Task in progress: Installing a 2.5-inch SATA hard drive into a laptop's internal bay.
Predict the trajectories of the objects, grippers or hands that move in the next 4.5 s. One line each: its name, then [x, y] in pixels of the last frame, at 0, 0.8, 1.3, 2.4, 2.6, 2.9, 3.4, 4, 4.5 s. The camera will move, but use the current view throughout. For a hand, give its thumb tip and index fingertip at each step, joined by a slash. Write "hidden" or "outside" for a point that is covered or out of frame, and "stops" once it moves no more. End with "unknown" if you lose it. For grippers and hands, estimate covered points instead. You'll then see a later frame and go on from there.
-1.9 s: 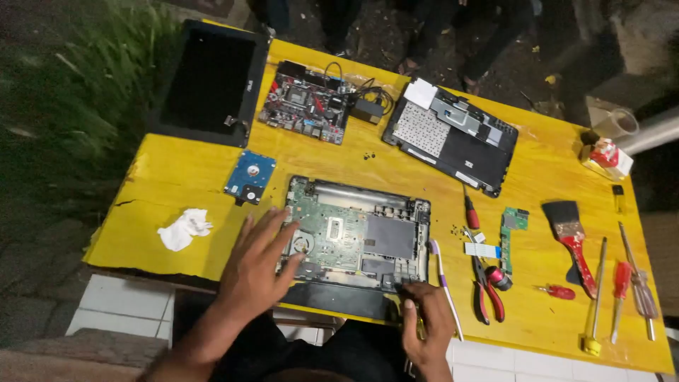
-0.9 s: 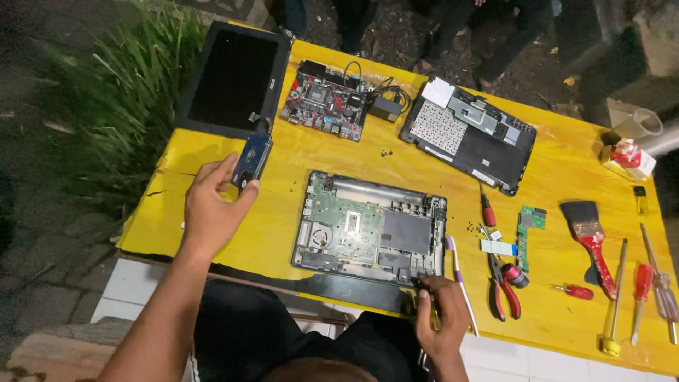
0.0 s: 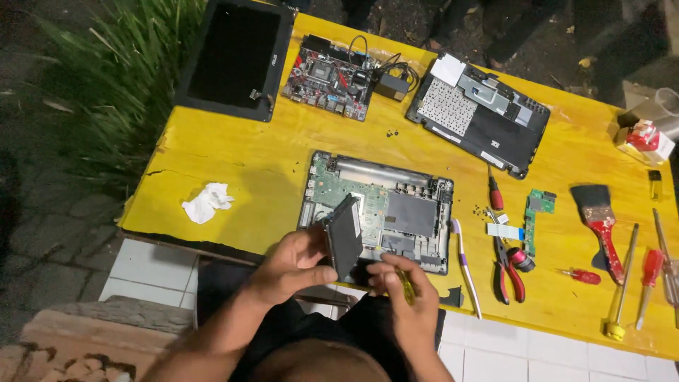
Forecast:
2.5-inch hard drive, blue and black: [344, 236] [346, 260] [340, 257] [360, 134] [373, 128] [375, 141] [376, 147] [382, 152] [387, 158]
screwdriver with translucent yellow handle: [405, 286] [385, 284] hidden hidden hidden [515, 224] hidden hidden [538, 223]
left hand: [336, 275]/[349, 248] [348, 277]/[348, 223] [337, 264]/[329, 244] [355, 125]/[331, 110] [374, 128]/[372, 111] [376, 142]/[375, 127] [377, 149]/[376, 138] [380, 158]/[381, 144] [383, 172]/[387, 159]
right hand: [388, 273]/[384, 258] [364, 273]/[351, 267] [365, 274]/[346, 277] [534, 270]/[486, 284] [556, 246]/[538, 247] [507, 224]/[504, 211] [499, 215]/[502, 211] [503, 214]/[505, 206] [531, 207]/[530, 201]

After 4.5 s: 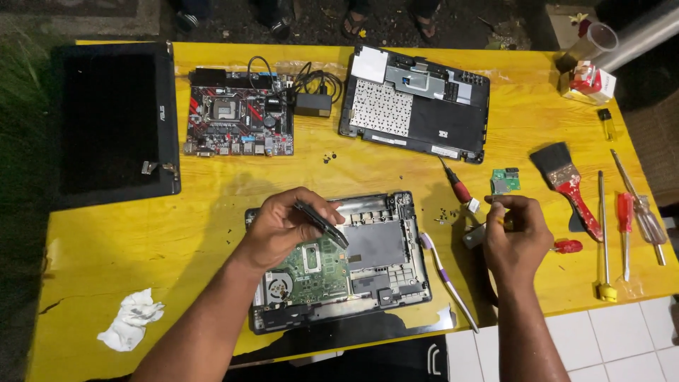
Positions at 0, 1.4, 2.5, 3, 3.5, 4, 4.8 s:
2.5-inch hard drive, blue and black: [321, 223] [279, 257] [307, 311] [339, 307] [387, 320] [393, 339] [395, 313]
screwdriver with translucent yellow handle: [509, 223] [497, 313] [475, 352] [477, 348] [427, 348] [390, 341] [434, 327]
thin silver drive mounting bracket: hidden [471, 317] hidden [452, 355] [415, 376] outside [418, 343]
left hand: [323, 234]/[323, 218] [274, 255]/[274, 234] [302, 303]/[298, 278] [341, 303]/[326, 280] [389, 321]/[381, 294] [390, 338]/[393, 320] [375, 332]/[376, 281]
right hand: [497, 206]/[495, 200] [476, 316]/[458, 315] [453, 360]/[442, 365] [455, 348]/[440, 357] [406, 346]/[386, 356] [374, 346]/[369, 364] [411, 324]/[419, 333]

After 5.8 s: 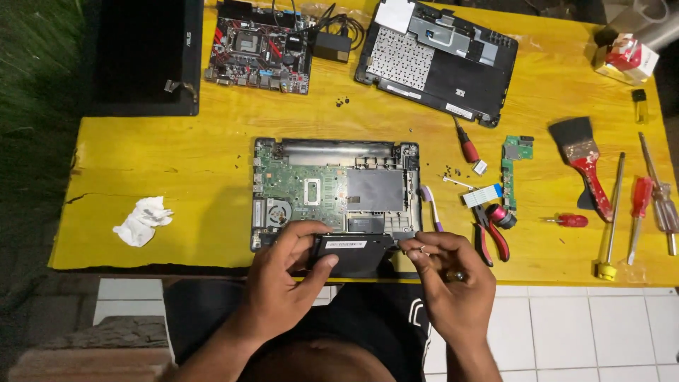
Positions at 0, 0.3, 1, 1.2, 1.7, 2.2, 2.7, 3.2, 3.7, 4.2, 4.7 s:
2.5-inch hard drive, blue and black: [355, 256] [356, 258] [360, 274] [360, 277] [354, 272] [354, 268] [354, 267] [359, 262] [357, 264] stops
screwdriver with translucent yellow handle: [454, 275] [447, 265] [440, 260] [432, 263] [431, 273] [427, 263] [426, 265] [431, 270] [426, 270] stops
thin silver drive mounting bracket: [414, 250] [403, 241] [383, 245] [376, 249] [364, 252] [361, 246] [360, 250] [366, 257] [364, 260] stops
left hand: [334, 260]/[332, 235] [339, 261]/[339, 238] [339, 267]/[342, 244] [337, 267]/[342, 245] [337, 265]/[343, 240] [337, 261]/[342, 239] [337, 263]/[341, 244] [342, 268]/[348, 245] [343, 269]/[348, 250] [348, 267]/[353, 254] [356, 272]/[358, 257]
right hand: [412, 253]/[421, 240] [404, 247]/[411, 244] [404, 247]/[420, 251] [397, 259]/[409, 252] [394, 267]/[392, 257] [389, 255]/[387, 246] [388, 258]/[385, 255] [397, 262]/[394, 265] [393, 264]/[392, 267] stops

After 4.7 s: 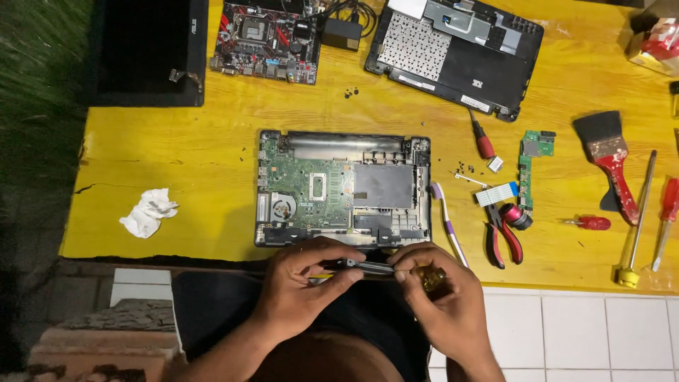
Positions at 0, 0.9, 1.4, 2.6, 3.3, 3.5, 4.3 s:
2.5-inch hard drive, blue and black: [359, 267] [355, 265] [357, 253] [350, 249] [357, 252] [355, 253] [358, 275]
screwdriver with translucent yellow handle: [430, 278] [429, 284] [437, 271] hidden [488, 168] [481, 178] [438, 247]
thin silver drive mounting bracket: [367, 266] [363, 264] [365, 253] [358, 249] [364, 253] [361, 254] [369, 279]
left hand: [360, 274]/[362, 259] [353, 269]/[355, 259] [344, 257]/[347, 247] [339, 254]/[343, 245] [345, 255]/[349, 248] [342, 258]/[347, 249] [350, 275]/[355, 266]
right hand: [401, 270]/[398, 274] [396, 276]/[396, 275] [414, 267]/[408, 256] [471, 164]/[466, 161] [469, 168]/[467, 160] [467, 164]/[470, 162] [403, 255]/[400, 253]

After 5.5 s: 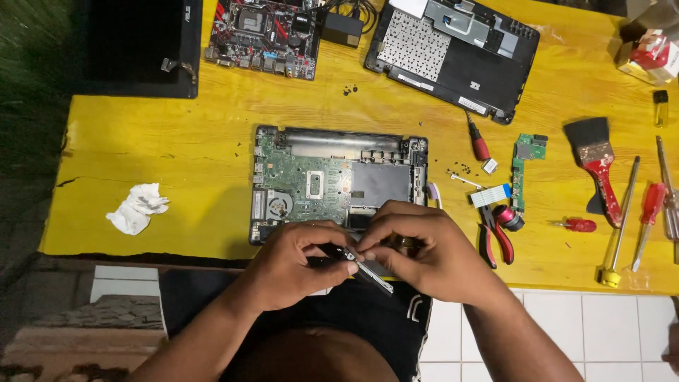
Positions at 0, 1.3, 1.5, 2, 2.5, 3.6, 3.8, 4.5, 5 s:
2.5-inch hard drive, blue and black: [363, 270] [366, 283] [367, 284] [369, 285] [368, 286] [367, 285] [367, 285] [364, 278] [363, 280]
screwdriver with translucent yellow handle: [405, 244] [424, 278] [426, 279] [426, 279] [422, 280] [423, 280] [421, 279] [418, 339] [420, 338]
thin silver drive mounting bracket: [370, 274] [374, 286] [374, 287] [377, 288] [376, 290] [374, 288] [375, 288] [371, 282] [371, 283]
tiny screw: [358, 255] [354, 270] [354, 271] [358, 272] [356, 273] [355, 271] [356, 271] hidden hidden
left hand: [355, 268]/[358, 252] [360, 281]/[365, 271] [360, 281]/[366, 271] [362, 284]/[368, 271] [363, 284]/[367, 273] [365, 284]/[369, 275] [366, 284]/[369, 276] [361, 279]/[367, 276] [360, 279]/[366, 277]
right hand: [365, 252]/[360, 251] [460, 288]/[417, 265] [463, 289]/[419, 268] [459, 288]/[417, 267] [456, 289]/[413, 267] [457, 286]/[416, 269] [455, 285]/[415, 268] [405, 355]/[383, 312] [407, 350]/[379, 316]

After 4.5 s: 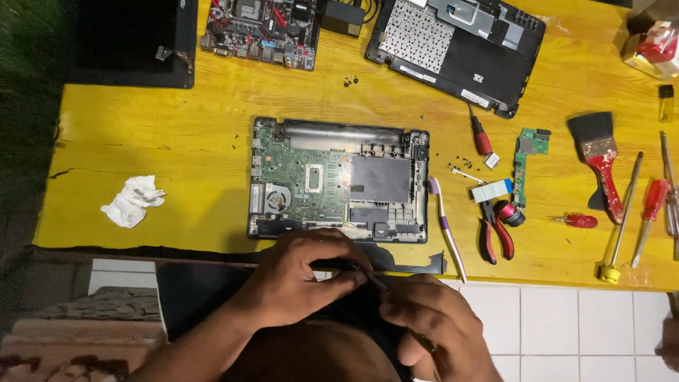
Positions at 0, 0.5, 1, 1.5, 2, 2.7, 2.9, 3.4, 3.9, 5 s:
2.5-inch hard drive, blue and black: [366, 276] [365, 277] [364, 274] [358, 268] [352, 265] [354, 261] [353, 260] [353, 265] [352, 263] [352, 252]
screwdriver with translucent yellow handle: [421, 338] [424, 338] [409, 283] [394, 273] [385, 274] [411, 272] [381, 276] [377, 277] [379, 276] [412, 270]
thin silver drive mounting bracket: [373, 279] [373, 280] [371, 275] [363, 269] [357, 266] [361, 259] [358, 259] [357, 264] [357, 262] [357, 251]
left hand: [363, 276]/[369, 274] [361, 276]/[368, 274] [363, 273]/[366, 267] [359, 267]/[358, 263] [352, 263]/[351, 257] [353, 264]/[353, 250] [350, 263]/[350, 251] [349, 264]/[347, 254] [348, 263]/[347, 251] [353, 251]/[352, 249]
right hand: [409, 355]/[386, 311] [411, 351]/[382, 315] [401, 299]/[417, 285] [405, 282]/[410, 284] [395, 290]/[386, 268] [398, 283]/[403, 246] [387, 284]/[394, 272] [388, 280]/[386, 274] [388, 281]/[388, 271] [401, 266]/[400, 252]

